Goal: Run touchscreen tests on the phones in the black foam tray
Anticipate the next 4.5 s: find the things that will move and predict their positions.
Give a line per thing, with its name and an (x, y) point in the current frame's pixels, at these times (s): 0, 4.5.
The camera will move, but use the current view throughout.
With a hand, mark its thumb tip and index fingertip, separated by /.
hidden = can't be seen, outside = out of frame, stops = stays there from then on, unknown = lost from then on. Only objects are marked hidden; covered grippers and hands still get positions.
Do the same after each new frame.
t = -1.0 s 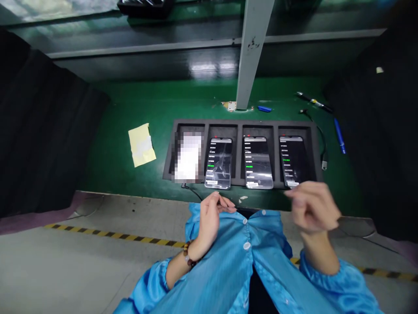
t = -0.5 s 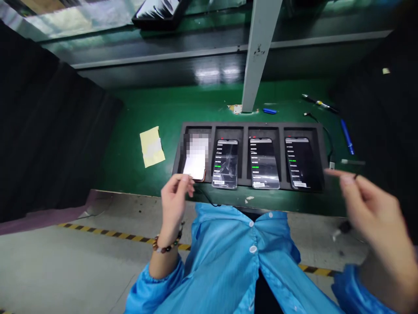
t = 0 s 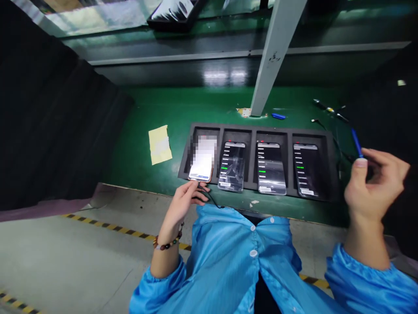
right hand: (356, 163)/(364, 151) (250, 238)/(234, 226)

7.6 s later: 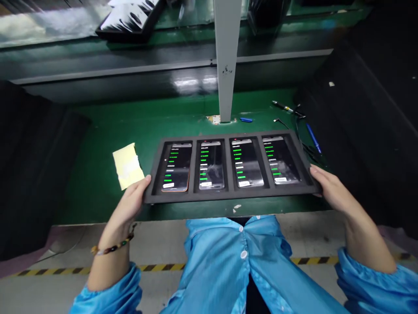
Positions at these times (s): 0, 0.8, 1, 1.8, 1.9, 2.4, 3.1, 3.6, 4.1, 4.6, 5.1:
red-edged smartphone: (177, 167) (184, 168) (182, 174) stops
left hand: (155, 178)/(153, 187) (172, 174)/(170, 164) (174, 175)/(170, 163) (183, 186)/(170, 163) (182, 186)/(170, 164) (179, 172)/(175, 158) (179, 176)/(178, 161) (177, 195)/(180, 183) (175, 203)/(181, 198) (190, 205)/(194, 198) (189, 201)/(197, 187)
right hand: (310, 168)/(304, 172) (284, 197)/(273, 183) (270, 198)/(258, 185) (260, 182)/(250, 168) (268, 177)/(259, 164) (225, 162)/(214, 152) (215, 167)/(205, 159) (221, 188)/(206, 180) (224, 202)/(207, 198) (245, 197)/(227, 191) (242, 191)/(226, 183)

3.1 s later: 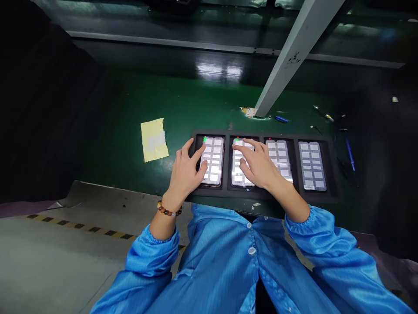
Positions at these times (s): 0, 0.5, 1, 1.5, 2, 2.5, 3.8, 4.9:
left hand: (204, 161)/(204, 146) (199, 178)/(204, 167) (196, 186)/(202, 182) (209, 191)/(215, 185) (211, 187)/(220, 176) (213, 162)/(221, 152) (210, 152)/(213, 142) (202, 183)/(208, 178)
right hand: (243, 159)/(233, 149) (245, 182)/(232, 171) (246, 196)/(230, 188) (269, 197)/(253, 186) (268, 189)/(253, 178) (262, 161)/(253, 150) (249, 152)/(241, 145) (253, 193)/(240, 181)

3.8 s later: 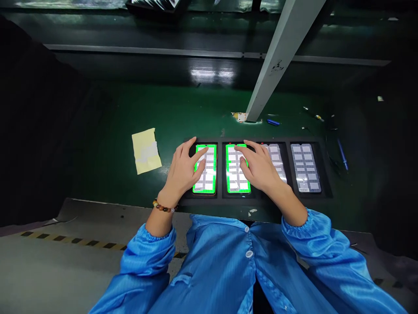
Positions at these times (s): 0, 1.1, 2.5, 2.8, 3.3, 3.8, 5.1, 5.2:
left hand: (203, 161)/(206, 149) (197, 193)/(203, 187) (198, 183)/(200, 172) (208, 182)/(210, 168) (200, 178)/(201, 165) (197, 174)/(199, 162) (197, 162)/(192, 148) (193, 160)/(189, 147)
right hand: (242, 159)/(234, 151) (248, 201)/(234, 190) (254, 188)/(245, 174) (236, 184)/(227, 170) (247, 177)/(240, 165) (245, 171)/(238, 160) (339, 168)/(339, 156) (337, 169)/(333, 161)

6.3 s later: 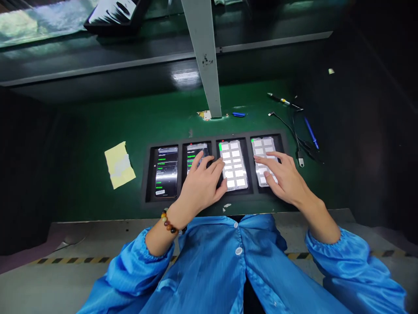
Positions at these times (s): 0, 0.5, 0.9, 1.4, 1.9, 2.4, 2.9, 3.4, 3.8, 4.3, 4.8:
left hand: (224, 179)/(227, 165) (226, 206)/(231, 194) (227, 205)/(232, 198) (243, 201)/(251, 193) (237, 177)/(247, 168) (235, 156)/(243, 145) (220, 157)/(228, 146) (223, 159)/(230, 147) (225, 171)/(235, 159) (228, 158)/(234, 146) (228, 184)/(237, 172)
right hand: (266, 173)/(255, 161) (276, 203)/(260, 188) (285, 203)/(269, 187) (298, 200)/(284, 183) (290, 178)/(277, 164) (282, 152)/(270, 140) (264, 153)/(253, 143) (271, 155)/(261, 144) (274, 172)/(263, 159) (271, 159)/(261, 146) (277, 183)/(265, 166)

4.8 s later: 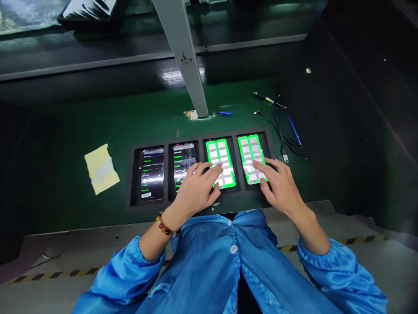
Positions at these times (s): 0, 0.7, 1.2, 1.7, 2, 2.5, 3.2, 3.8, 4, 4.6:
left hand: (216, 183)/(225, 171) (212, 193)/(222, 184) (217, 190)/(225, 181) (212, 189)/(221, 180) (209, 189)/(217, 181) (224, 188)/(235, 182) (206, 184)/(215, 176) (210, 180)/(216, 169) (219, 178)/(224, 168) (219, 173)/(223, 162)
right hand: (263, 180)/(251, 164) (266, 193)/(253, 178) (275, 187)/(264, 171) (254, 181)/(242, 170) (260, 192)/(246, 180) (274, 187)/(263, 170) (271, 181)/(261, 165) (270, 176)/(260, 160) (260, 174)/(248, 159) (256, 168)/(245, 155)

